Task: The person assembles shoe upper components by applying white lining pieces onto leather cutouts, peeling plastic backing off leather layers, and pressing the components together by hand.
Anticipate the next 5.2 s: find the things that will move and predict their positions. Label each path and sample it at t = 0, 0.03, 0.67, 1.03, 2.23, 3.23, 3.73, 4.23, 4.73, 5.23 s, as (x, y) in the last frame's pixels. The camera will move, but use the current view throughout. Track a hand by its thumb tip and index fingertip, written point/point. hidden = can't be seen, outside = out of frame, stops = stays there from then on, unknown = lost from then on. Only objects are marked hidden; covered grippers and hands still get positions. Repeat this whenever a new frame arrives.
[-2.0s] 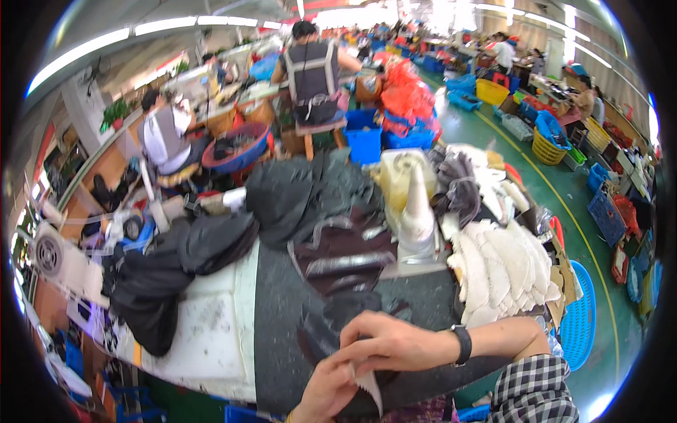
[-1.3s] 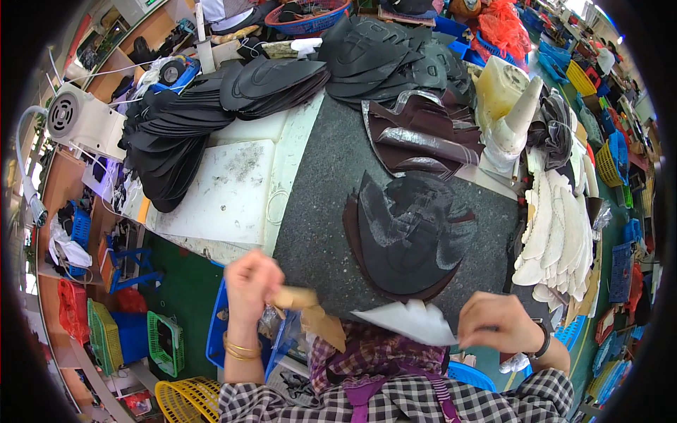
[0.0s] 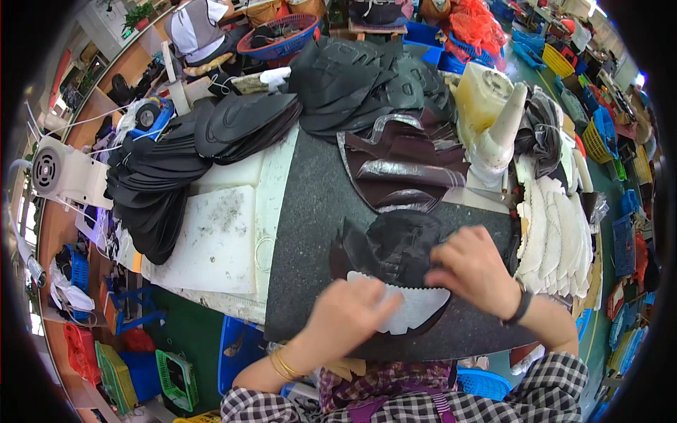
white serrated lining piece: (402, 305) (402, 305) (399, 322) (399, 322) (399, 322) (399, 322) (399, 322) (399, 322) (399, 322) hidden
maroon leather cutout: (404, 167) (404, 167) (383, 212) (355, 266) (348, 231) (387, 325) (378, 319) (401, 308) (398, 318) (396, 289)
clear plastic backing film: hidden hidden hidden hidden (393, 265) (274, 360) (274, 360) hidden hidden hidden
left hand: (378, 298)/(381, 284) (381, 306)/(388, 293) (359, 206)/(408, 202) (366, 290)/(374, 281) (406, 283)/(411, 272) (309, 308)/(369, 297) (299, 308)/(353, 292) (349, 296)/(400, 283) (345, 301)/(347, 293) (350, 245)/(338, 255)
right hand: (437, 270)/(449, 265) (439, 247)/(450, 241) (413, 243)/(393, 217) (394, 311)/(370, 282) (365, 209)/(372, 207) (452, 242)/(423, 242) (443, 293)/(432, 288) (467, 318)/(428, 302) (450, 312)/(442, 304) (436, 269)/(439, 275)

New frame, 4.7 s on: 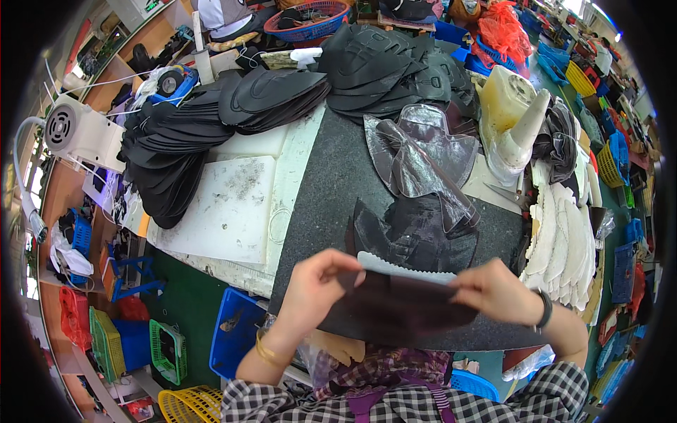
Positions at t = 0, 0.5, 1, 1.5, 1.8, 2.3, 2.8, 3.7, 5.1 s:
maroon leather cutout: (404, 304) (405, 276) (398, 277) (391, 272) (417, 259) (409, 268) (409, 268) hidden hidden
black shoe upper with brown stitching: hidden hidden hidden hidden (381, 76) (362, 58) (412, 134) (425, 250) (418, 234)
white serrated lining piece: hidden hidden hidden hidden hidden hidden hidden (561, 224) (445, 319)
left hand: (356, 278)/(359, 271) (365, 224)/(352, 233) (431, 323)/(412, 278) (423, 359)/(429, 311) (399, 232)/(396, 223) (365, 78)/(364, 67) (297, 153)/(305, 135) (418, 292)/(423, 280) (434, 274)/(443, 277)
right hand: (457, 301)/(450, 292) (447, 259)/(448, 266) (450, 260)/(453, 257) (456, 271)/(454, 257) (454, 222)/(450, 197) (398, 118)/(388, 94) (453, 168)/(431, 183) (559, 228)/(569, 211) (451, 297)/(448, 281)

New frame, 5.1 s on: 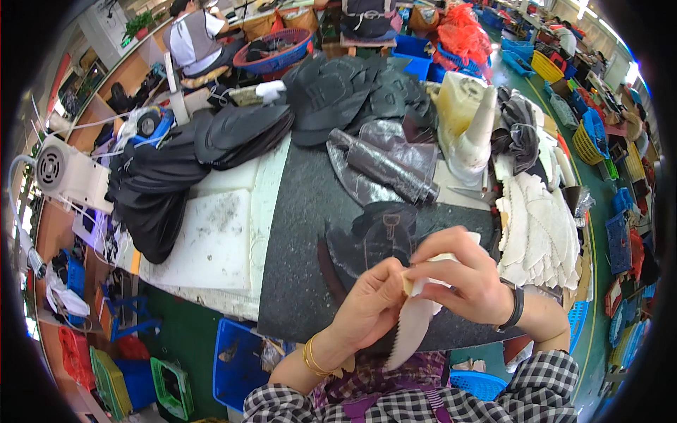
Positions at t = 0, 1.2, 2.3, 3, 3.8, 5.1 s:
white serrated lining piece: (415, 317) (390, 293) (392, 291) (397, 298) (392, 294) (369, 304)
tan backing paper: (407, 286) (345, 362) stops
cream serrated lining piece: (461, 245) (452, 250) (464, 266) (462, 275) (527, 241) (527, 241)
maroon leather cutout: (383, 166) (383, 166) (383, 166) (383, 166) (375, 165) (330, 272)
left hand: (397, 278)/(407, 280) (370, 298)/(367, 289) (386, 321)/(402, 308) (399, 291)/(411, 276) (388, 308)/(406, 291) (324, 289)/(338, 279)
right hand: (419, 297)/(410, 282) (423, 297)/(432, 277) (487, 246)/(486, 241) (494, 252)/(494, 245) (404, 190)/(406, 182) (387, 223)/(380, 207)

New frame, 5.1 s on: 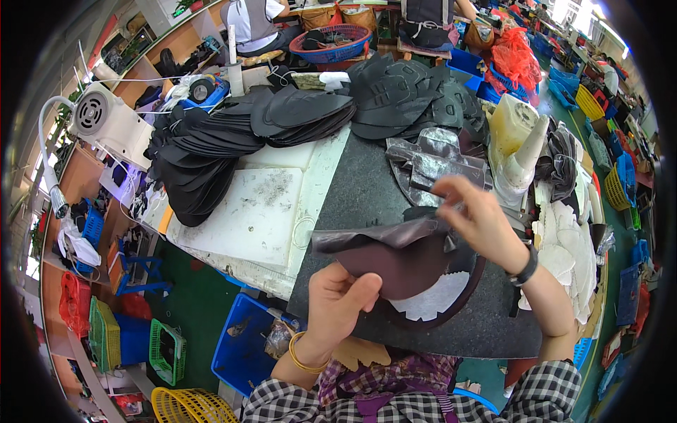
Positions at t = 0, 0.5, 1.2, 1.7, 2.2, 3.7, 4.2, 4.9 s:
maroon leather cutout: (389, 254) (380, 218) (428, 284) (412, 305) (406, 298) (461, 258) (429, 331) (417, 279)
clear plastic backing film: (370, 237) (412, 226) (287, 336) stops
left hand: (376, 271)/(389, 264) (415, 227)/(430, 227) (352, 360)/(366, 352) (359, 280)/(411, 258) unknown
right hand: (439, 219)/(434, 203) (415, 225)/(420, 213) (421, 252)/(425, 246) (462, 298)/(454, 278) (452, 270)/(433, 264) (505, 203)/(453, 207) (482, 318)/(463, 304) (453, 263)/(454, 264)

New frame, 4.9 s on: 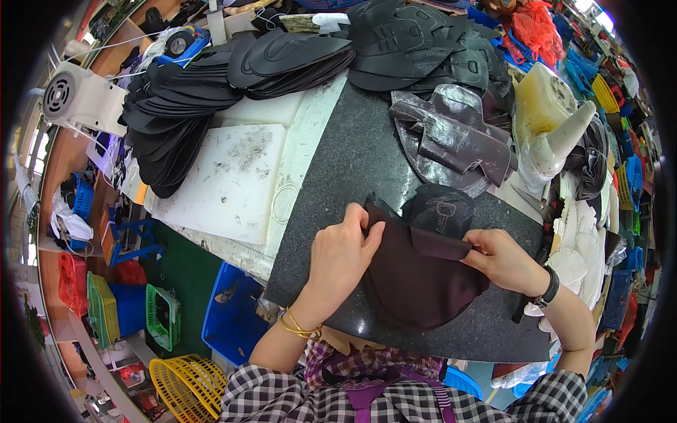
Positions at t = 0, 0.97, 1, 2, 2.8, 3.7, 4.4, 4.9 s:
maroon leather cutout: (421, 273) (424, 268) (422, 268) (371, 259) stops
black shoe upper with glue marks: hidden (416, 55) (416, 55) (389, 36) (438, 274) (450, 235) (439, 231) (439, 231)
white serrated lining piece: hidden hidden hidden hidden hidden (552, 281) (527, 296) (485, 293)
left hand: (372, 224)/(359, 228) (443, 340)/(443, 301) (437, 334)/(438, 300) (403, 76)/(409, 57) (375, 216)/(384, 204) (433, 295)/(447, 282) (486, 316)/(491, 296) (437, 320)/(439, 319)
right hand: (463, 255)/(464, 255) (472, 267)/(478, 248) (470, 278)/(474, 261) (452, 173)/(450, 149) (499, 147)/(494, 131) (554, 272)/(564, 254) (553, 277)/(555, 267) (504, 270)/(506, 258)

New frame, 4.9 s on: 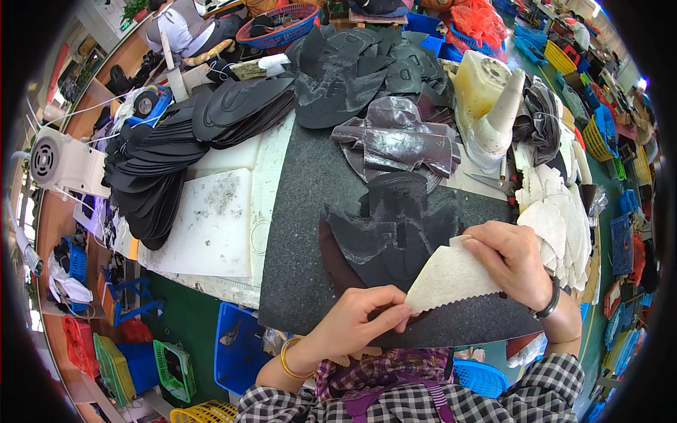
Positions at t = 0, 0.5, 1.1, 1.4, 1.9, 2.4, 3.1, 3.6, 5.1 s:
white serrated lining piece: (453, 277) (417, 331) (428, 320) (421, 351) (426, 323) (409, 279) (402, 275) (394, 273) (398, 286)
tan backing paper: hidden hidden (416, 285) (322, 343) (352, 358) (347, 353) stops
left hand: (410, 311)/(416, 311) (393, 278)/(408, 291) (390, 284)/(401, 297) (241, 301)/(247, 322) (345, 361)/(353, 337) (366, 276)/(365, 276) (382, 290)/(382, 279) (390, 303)/(395, 289) (378, 302)/(379, 291)
right hand: (466, 251)/(464, 239) (411, 300)/(402, 274) (429, 305)/(428, 292) (465, 355)/(466, 345) (480, 292)/(488, 284) (460, 262)/(467, 258) (441, 265)/(453, 253) (426, 306)/(427, 285) (412, 140)/(416, 136)

